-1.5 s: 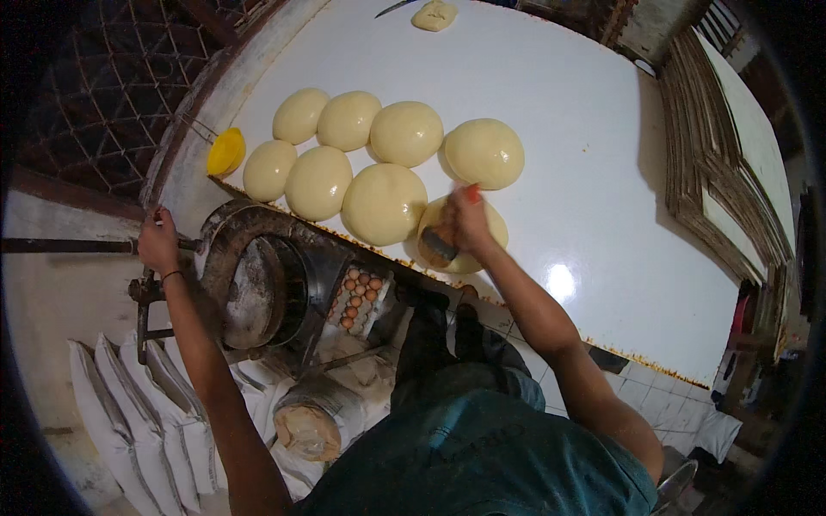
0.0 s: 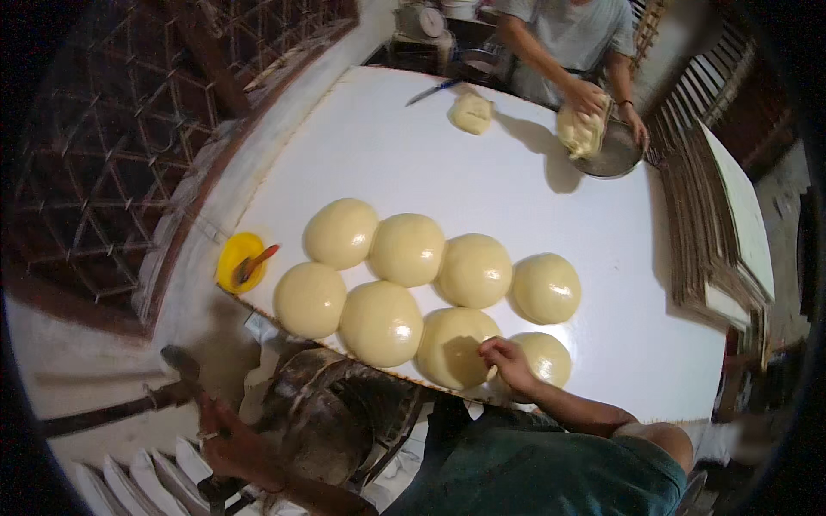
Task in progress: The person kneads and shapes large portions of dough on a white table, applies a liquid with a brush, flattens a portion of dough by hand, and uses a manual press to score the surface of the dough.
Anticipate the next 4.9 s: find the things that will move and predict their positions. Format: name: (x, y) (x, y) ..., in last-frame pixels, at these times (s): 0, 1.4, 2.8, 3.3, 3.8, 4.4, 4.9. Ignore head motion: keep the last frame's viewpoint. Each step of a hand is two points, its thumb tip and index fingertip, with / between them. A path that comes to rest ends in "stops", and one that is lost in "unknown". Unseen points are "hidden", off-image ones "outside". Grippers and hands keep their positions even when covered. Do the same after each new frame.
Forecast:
round metal pan with handle: hidden hidden (487, 491) (659, 497) (708, 415) (711, 386) (711, 386)
left hand: (214, 406)/(205, 402) (517, 443)/(498, 434) (426, 497)/(429, 492) (594, 481)/(597, 470) (631, 438)/(622, 433) (521, 499)/(507, 496) (464, 460)/(456, 439)
right hand: (483, 346)/(478, 350) (608, 352)/(602, 352) (529, 466)/(528, 467) outside (671, 450)/(670, 452) (623, 442)/(613, 445) (520, 397)/(503, 383)

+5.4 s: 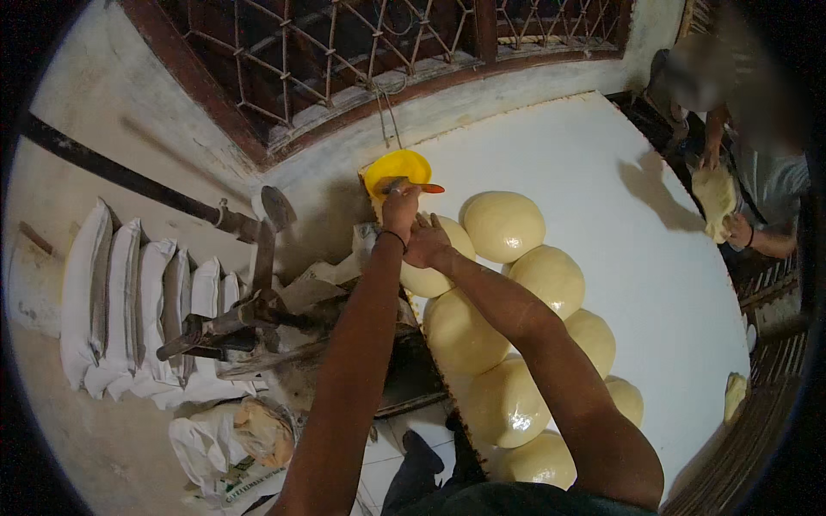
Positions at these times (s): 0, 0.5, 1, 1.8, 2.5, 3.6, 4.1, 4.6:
large round portion of dough: (436, 258) (444, 256) (477, 263) outside outside stops
left hand: (411, 187)/(413, 198) (436, 202)/(448, 225) (502, 265)/(486, 247) outside outside outside outside outside
right hand: (392, 252)/(397, 225) (480, 233)/(464, 226) (493, 255)/(468, 237) outside outside outside/(627, 503) outside/(593, 509) outside

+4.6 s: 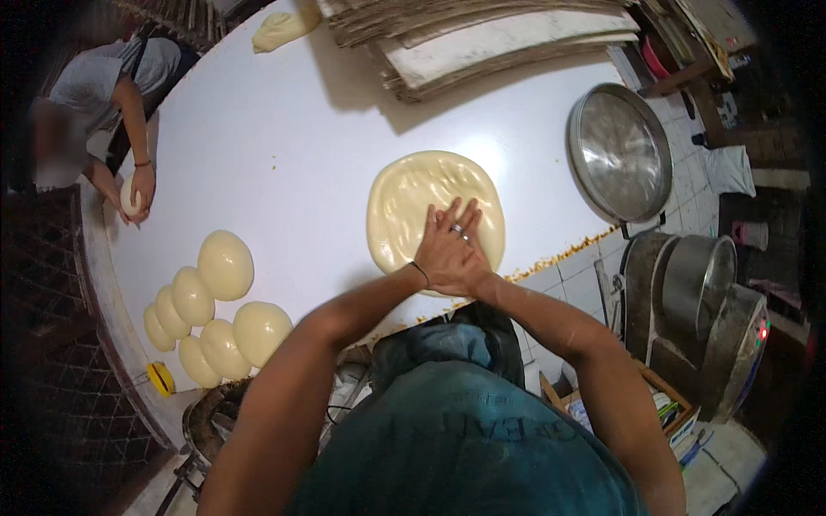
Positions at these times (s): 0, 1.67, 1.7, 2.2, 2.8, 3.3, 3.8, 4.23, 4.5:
large round portion of dough: (436, 223) (431, 227) (433, 230) (428, 228) (430, 239) (438, 228) stops
left hand: (474, 270)/(473, 228) (411, 235)/(419, 190) (401, 230)/(410, 189) (419, 265)/(419, 221) (487, 281)/(488, 233) (519, 239)/(526, 196) (499, 187)/(503, 154) (459, 175)/(468, 143) (429, 196)/(440, 155)
right hand: (417, 302)/(418, 257) (351, 239)/(363, 190) (348, 239)/(360, 192) (360, 282)/(372, 236) (419, 299)/(436, 244) (457, 245)/(477, 197) (433, 205)/(453, 159) (396, 194)/(411, 162) (368, 212)/(381, 179)

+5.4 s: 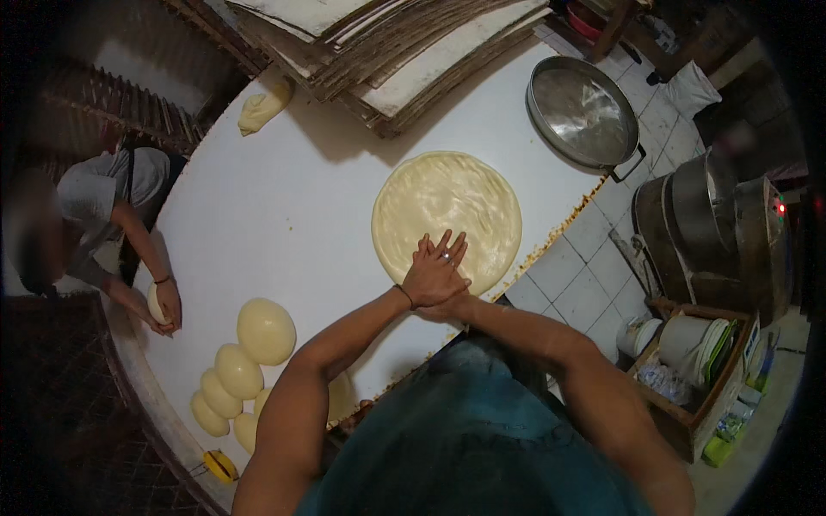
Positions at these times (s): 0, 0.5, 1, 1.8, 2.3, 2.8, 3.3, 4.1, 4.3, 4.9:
round metal pan with handle: (582, 114) (582, 114) (582, 114) (582, 114) (582, 114) (582, 114) (560, 168) stops
large round portion of dough: (447, 226) (448, 230) (440, 242) (637, 103) (583, 114) (554, 170) stops
left hand: (470, 286)/(464, 244) (430, 216)/(410, 198) (408, 239)/(398, 232) (593, 85)/(585, 81) (573, 119)/(565, 105) (549, 164)/(530, 138) (499, 172)/(484, 165) (557, 158)/(548, 132) (554, 148)/(544, 126) (560, 174)/(544, 146)
right hand: (411, 320)/(412, 280) (459, 240)/(457, 208) (438, 209)/(427, 193) (679, 103)/(658, 90) (606, 125)/(600, 110) (561, 169)/(558, 145) (530, 207)/(523, 176) (552, 195)/(561, 165) (559, 151)/(557, 125) (554, 170)/(549, 144)

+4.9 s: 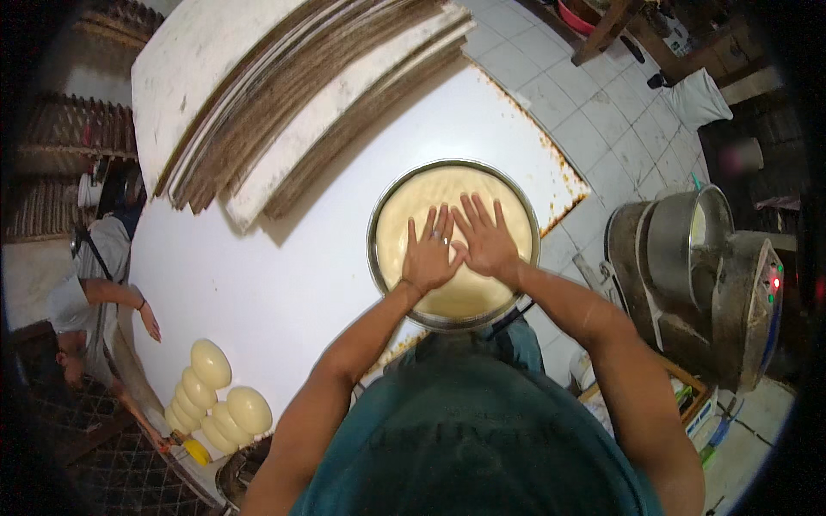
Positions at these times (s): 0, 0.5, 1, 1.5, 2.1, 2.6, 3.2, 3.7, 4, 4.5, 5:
left hand: (463, 245)/(450, 208) (447, 221)/(430, 187) (451, 229)/(419, 194) (429, 225)/(404, 199) (457, 211)/(443, 175) (481, 228)/(478, 186) (497, 243)/(501, 197) (476, 247)/(462, 211) (440, 229)/(421, 198) (391, 191)/(394, 186) (435, 229)/(422, 202)
right hand: (456, 240)/(459, 205) (432, 288)/(448, 245) (410, 301)/(402, 276) (415, 241)/(414, 198) (438, 220)/(436, 181) (465, 226)/(472, 189) (481, 235)/(504, 204) (468, 245)/(483, 214) (426, 289)/(440, 246) (402, 293)/(390, 269) (442, 242)/(445, 207)

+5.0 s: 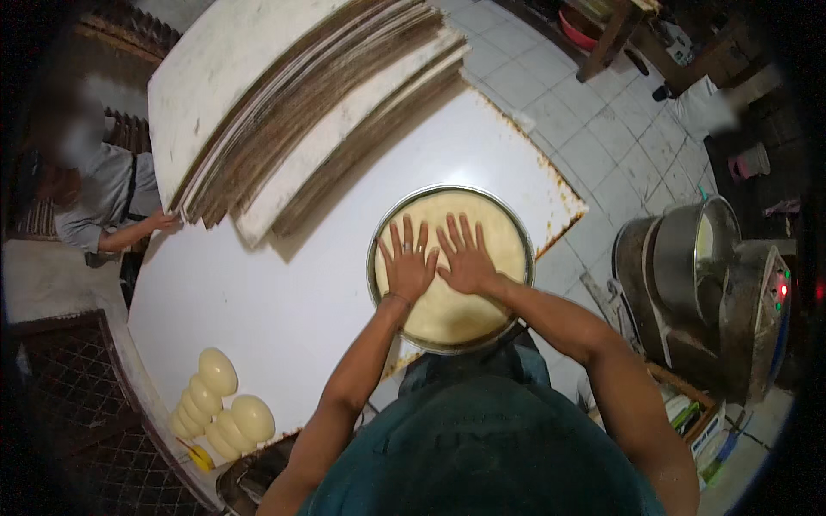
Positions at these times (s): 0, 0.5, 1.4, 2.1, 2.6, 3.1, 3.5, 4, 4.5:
round metal pan with handle: (450, 268) (450, 268) (455, 275) (414, 411) (327, 462) (301, 472) (284, 481) (283, 504) (283, 504)
large round portion of dough: (450, 267) (449, 271) (455, 275) (414, 408) (331, 458) (306, 466) hidden hidden hidden
left hand: (435, 251)/(422, 225) (461, 260)/(443, 230) (391, 252)/(379, 234) (414, 454)/(402, 442) (356, 485)/(350, 477) (330, 499)/(333, 492) outside outside outside
right hand: (441, 264)/(444, 230) (461, 250)/(464, 216) (521, 319)/(516, 319) (485, 373)/(490, 378) (350, 428)/(352, 429) (317, 446)/(325, 444) (295, 467)/(300, 461) outside outside

